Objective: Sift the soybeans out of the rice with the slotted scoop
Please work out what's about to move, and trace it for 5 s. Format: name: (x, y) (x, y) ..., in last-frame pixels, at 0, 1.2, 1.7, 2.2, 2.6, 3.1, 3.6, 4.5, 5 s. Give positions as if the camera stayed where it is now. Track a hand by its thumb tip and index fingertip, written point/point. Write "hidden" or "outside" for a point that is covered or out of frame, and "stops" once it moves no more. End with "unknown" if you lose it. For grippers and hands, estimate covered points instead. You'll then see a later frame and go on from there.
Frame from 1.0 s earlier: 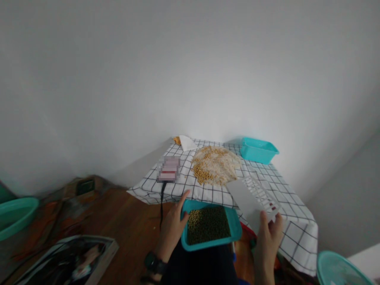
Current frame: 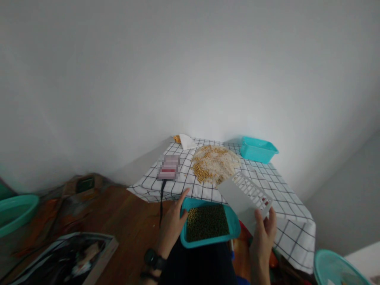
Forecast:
white slotted scoop: (245, 199) (235, 191) (236, 190) (237, 190) (233, 189) (230, 194) (228, 196) (228, 186) (224, 183)
right hand: (260, 211)/(265, 202) (251, 197)/(254, 189) (249, 201)/(253, 192) (249, 202)/(254, 194) (247, 201)/(251, 193) (245, 203)/(251, 194) (246, 204)/(250, 193) (242, 196)/(245, 188) (237, 192)/(240, 186)

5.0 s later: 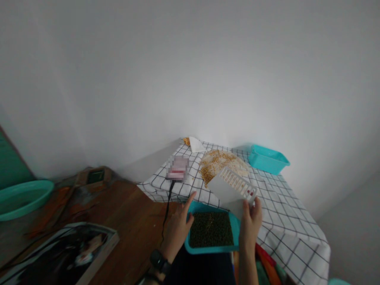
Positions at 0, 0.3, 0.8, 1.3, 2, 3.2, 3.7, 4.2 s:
white slotted scoop: (233, 190) (233, 190) (227, 183) (222, 186) (256, 201) (270, 210) (275, 211) hidden
right hand: (246, 201)/(249, 195) (246, 201)/(249, 194) (240, 192)/(243, 185) (238, 191)/(239, 184) (272, 216)/(275, 209) (283, 227)/(287, 219) (293, 232)/(297, 222) unknown

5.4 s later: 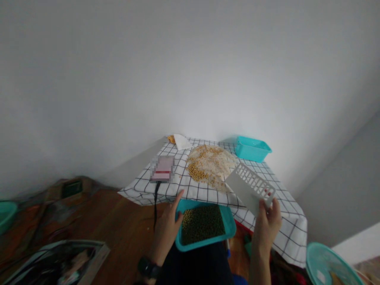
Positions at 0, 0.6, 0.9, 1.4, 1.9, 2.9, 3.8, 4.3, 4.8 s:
white slotted scoop: (250, 188) (244, 188) (247, 190) (245, 190) (246, 192) (243, 194) (223, 179) (225, 171) (211, 174)
right hand: (262, 201)/(266, 194) (259, 201)/(261, 193) (261, 203)/(263, 197) (260, 205)/(263, 197) (262, 206)/(265, 198) (258, 205)/(260, 197) (239, 187)/(239, 181) (237, 178)/(238, 173) (226, 182)/(226, 177)

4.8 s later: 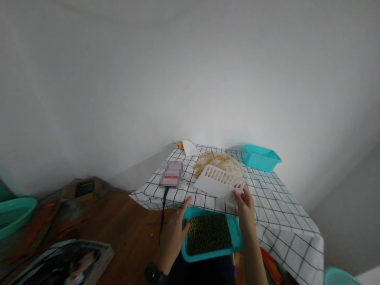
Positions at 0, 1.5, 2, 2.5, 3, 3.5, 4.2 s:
white slotted scoop: (219, 182) (214, 173) (273, 199) (262, 205) (261, 203) (248, 205) (233, 197)
right hand: (235, 192)/(234, 186) (227, 179)/(227, 177) (281, 218)/(283, 215) (278, 222)/(278, 220) (275, 223)/(275, 219) (264, 220)/(264, 216) (250, 203)/(250, 197)

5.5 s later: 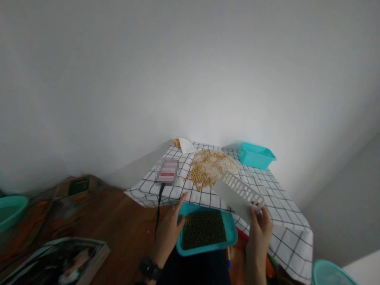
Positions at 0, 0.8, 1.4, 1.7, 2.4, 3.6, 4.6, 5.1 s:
white slotted scoop: (239, 196) (229, 192) (212, 191) (200, 191) (231, 194) (210, 180) (210, 185) (214, 189)
left hand: (180, 216)/(185, 195) (180, 217)/(185, 195) (179, 218)/(177, 196) (179, 218)/(176, 195) unknown
right hand: (252, 208)/(253, 205) (242, 205)/(242, 201) (224, 203)/(224, 198) (214, 202)/(214, 199) (243, 207)/(243, 203) (224, 186)/(225, 181) (224, 188)/(224, 181) (229, 193)/(229, 186)

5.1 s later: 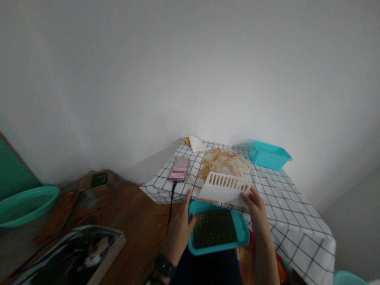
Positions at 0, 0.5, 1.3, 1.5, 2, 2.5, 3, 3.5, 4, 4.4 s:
white slotted scoop: (226, 188) (236, 186) (231, 193) (236, 189) (239, 185) (235, 182) (225, 180) (230, 179) (248, 187) (234, 183)
right hand: (242, 193)/(241, 186) (251, 194)/(251, 188) (246, 195)/(245, 188) (254, 196)/(254, 189) (253, 194)/(254, 190) (248, 191)/(248, 187) (240, 189)/(239, 185) (245, 190)/(244, 185) (261, 200)/(261, 197) (248, 195)/(248, 191)

